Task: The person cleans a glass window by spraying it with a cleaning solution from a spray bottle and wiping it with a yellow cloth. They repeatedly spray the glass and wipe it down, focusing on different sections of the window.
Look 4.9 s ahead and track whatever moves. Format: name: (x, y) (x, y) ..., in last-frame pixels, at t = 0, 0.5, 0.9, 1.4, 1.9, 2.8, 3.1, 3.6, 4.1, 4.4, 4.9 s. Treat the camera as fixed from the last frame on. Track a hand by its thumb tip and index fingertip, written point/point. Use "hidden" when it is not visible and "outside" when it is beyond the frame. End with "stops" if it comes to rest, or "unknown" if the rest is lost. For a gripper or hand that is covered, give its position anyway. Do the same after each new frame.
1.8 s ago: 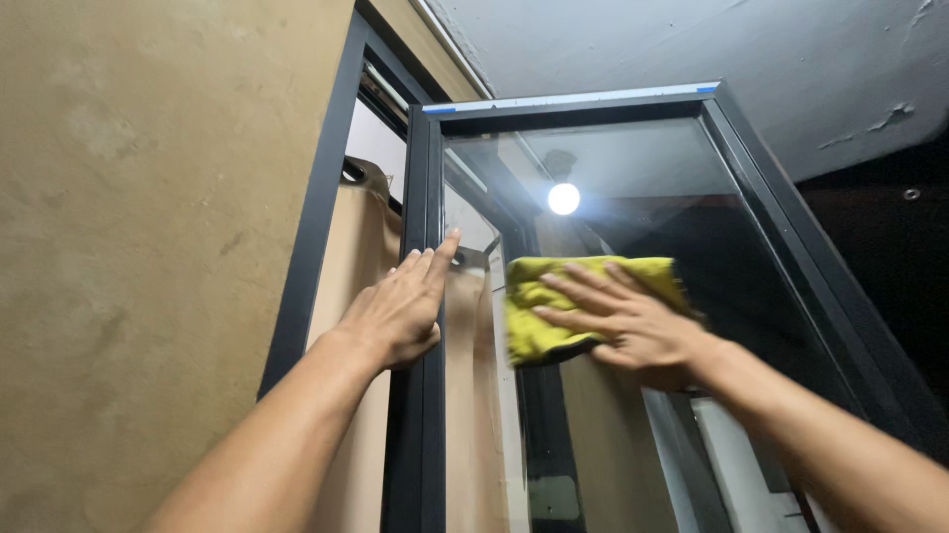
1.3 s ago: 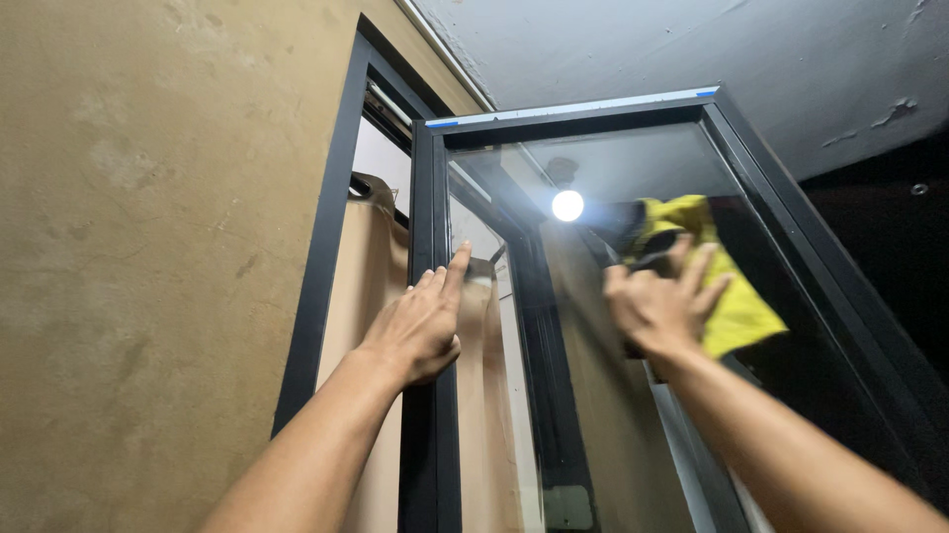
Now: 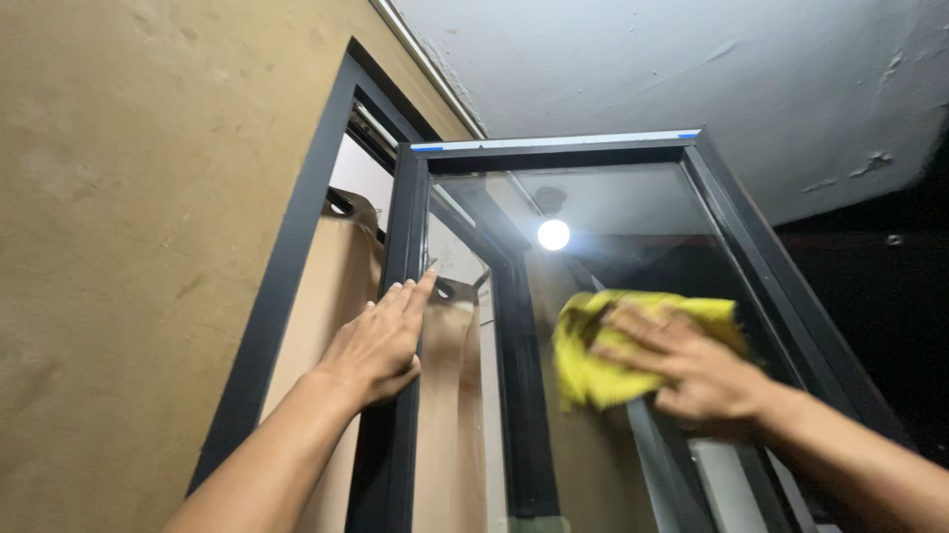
yellow cleaning cloth: (641, 345) (598, 390) (685, 292) (712, 258) (689, 274) (606, 278) (521, 353) (501, 399) (521, 371) (557, 287) (726, 255)
left hand: (405, 356)/(424, 271) (401, 338)/(430, 258) (407, 339)/(435, 258) (413, 326)/(438, 246) (408, 329)/(442, 249) (409, 317)/(442, 240) (415, 315)/(436, 234) (418, 319)/(440, 246) (422, 318)/(450, 247) (429, 317)/(462, 245) (431, 350)/(469, 266)
right hand: (653, 384)/(600, 345) (627, 416)/(562, 383) (644, 328)/(650, 300) (666, 270)/(672, 252) (672, 303)/(652, 276) (561, 306)/(557, 259) (536, 392)/(488, 345) (514, 441)/(452, 408) (528, 411)/(476, 369) (544, 327)/(509, 290) (697, 281)/(677, 239)

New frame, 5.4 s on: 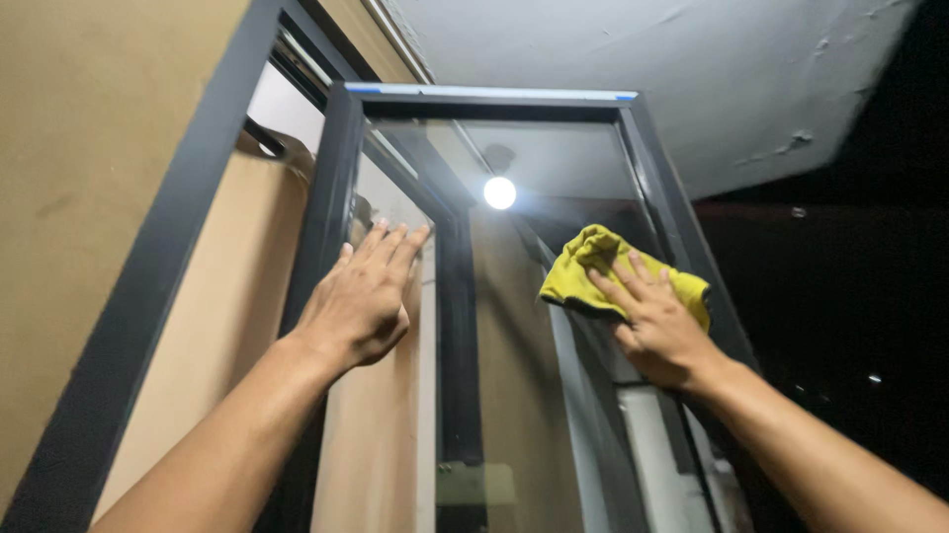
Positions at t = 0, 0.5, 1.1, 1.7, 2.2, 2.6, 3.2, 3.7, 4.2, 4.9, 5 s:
yellow cleaning cloth: (620, 284) (621, 371) outside hidden hidden hidden hidden hidden hidden hidden hidden
left hand: (382, 303)/(415, 228) (401, 404)/(407, 305) outside unknown
right hand: (618, 327)/(594, 271) (679, 420)/(638, 357) outside unknown

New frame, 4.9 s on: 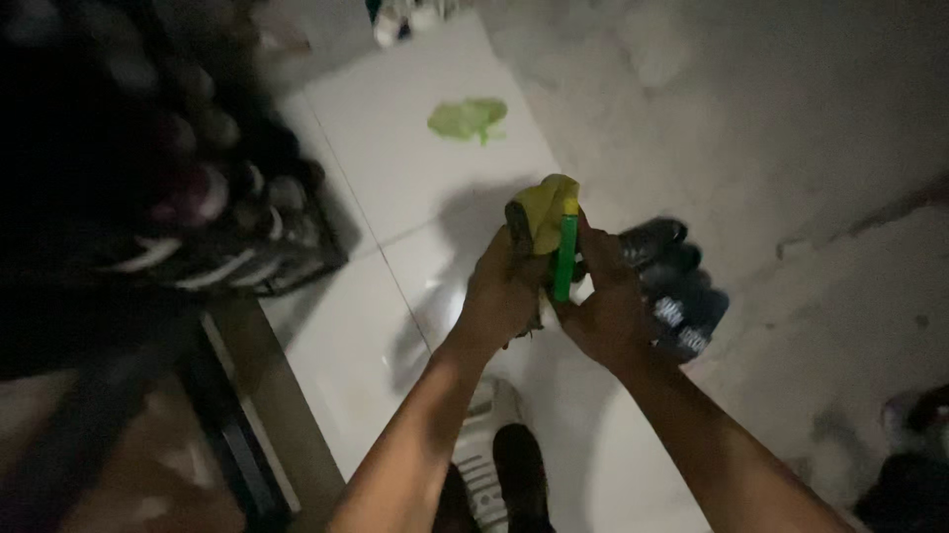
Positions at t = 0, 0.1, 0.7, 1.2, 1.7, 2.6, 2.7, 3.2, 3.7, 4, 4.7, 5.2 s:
yellow cleaning cloth: (540, 219) (550, 196) hidden hidden hidden hidden hidden hidden hidden hidden hidden hidden
white spray bottle with green trigger head: (565, 266) (595, 247) hidden hidden hidden hidden hidden hidden hidden hidden hidden hidden
left hand: (534, 257)/(542, 227) (555, 231)/(569, 182) unknown
right hand: (552, 282)/(571, 212) (562, 255)/(590, 178) unknown

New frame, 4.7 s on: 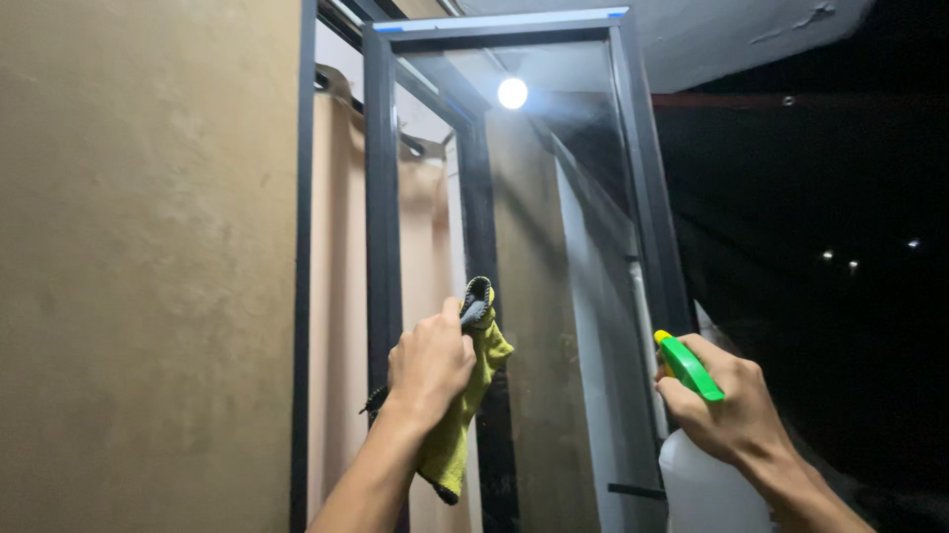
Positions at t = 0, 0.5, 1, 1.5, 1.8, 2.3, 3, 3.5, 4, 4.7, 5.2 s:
yellow cleaning cloth: (469, 382) (577, 475) outside outside outside outside outside outside outside outside outside
white spray bottle with green trigger head: (706, 452) outside outside outside outside outside outside outside outside hidden hidden
left hand: (459, 336)/(452, 316) (564, 427)/(554, 401) outside outside outside outside outside outside outside outside outside
right hand: (669, 376)/(667, 375) (735, 452)/(723, 436) outside outside outside outside outside unknown

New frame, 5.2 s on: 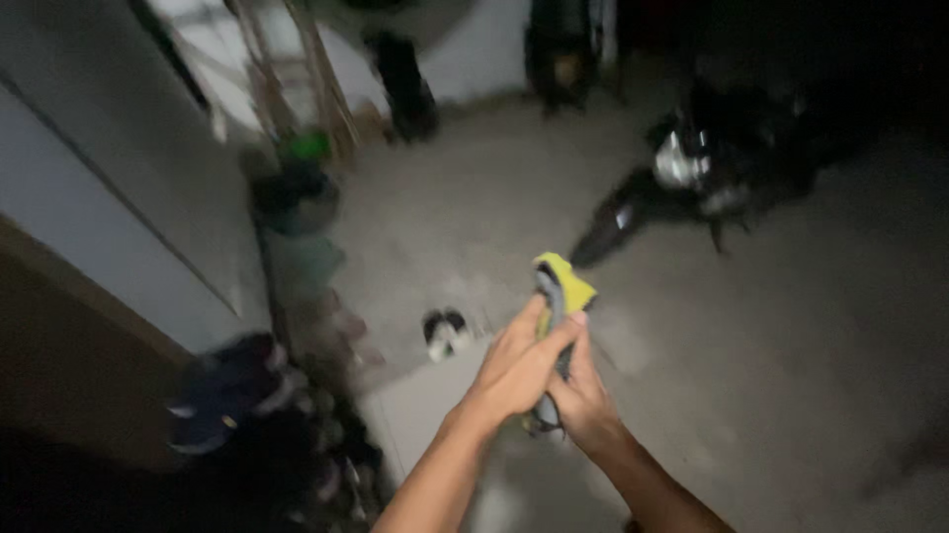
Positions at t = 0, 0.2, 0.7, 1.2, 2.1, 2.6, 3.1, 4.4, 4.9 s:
yellow cleaning cloth: (560, 311) (525, 249) outside hidden hidden hidden hidden hidden hidden
left hand: (575, 318)/(559, 296) (574, 269)/(547, 232) unknown
right hand: (542, 358)/(567, 312) (543, 267)/(514, 261) outside unknown

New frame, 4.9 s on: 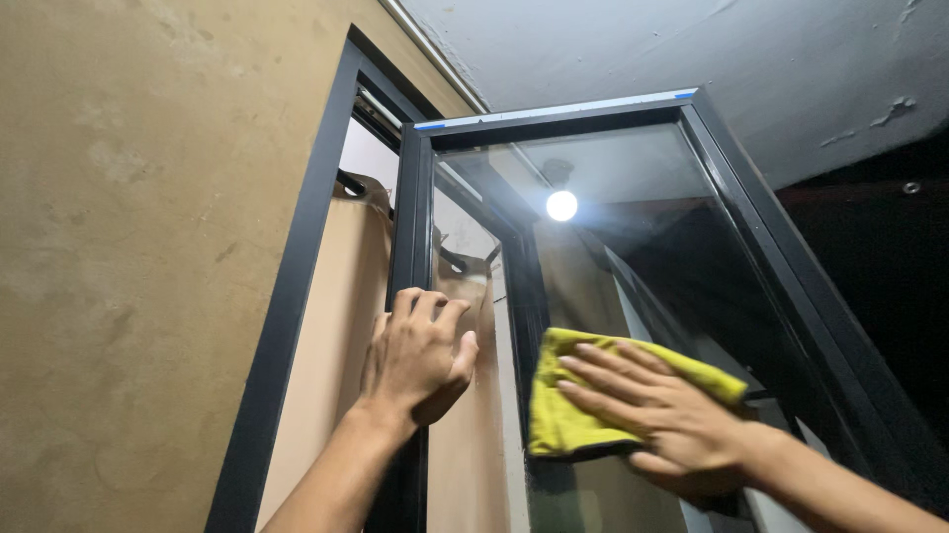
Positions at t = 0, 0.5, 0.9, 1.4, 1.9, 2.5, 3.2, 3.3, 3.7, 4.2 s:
yellow cleaning cloth: (620, 394) (625, 261) (634, 304) (513, 303) (560, 297) (653, 316) (660, 317) (615, 337) (717, 328) (713, 394)
left hand: (470, 335)/(463, 304) (460, 325)/(456, 298) (449, 318)/(445, 292) (426, 324)/(425, 299) (412, 338)/(409, 313) (418, 376)/(416, 345) (448, 407)/(442, 369) (451, 403)/(447, 366) (469, 386)/(463, 350) (473, 382)/(469, 347)
right hand: (622, 442)/(573, 374) (569, 277)/(578, 221) (613, 353)/(583, 285) (482, 349)/(464, 291) (520, 325)/(509, 265) (607, 331)/(596, 271) (602, 333)/(617, 272) (574, 368)/(564, 304) (671, 353)/(655, 284) (702, 437)/(652, 369)

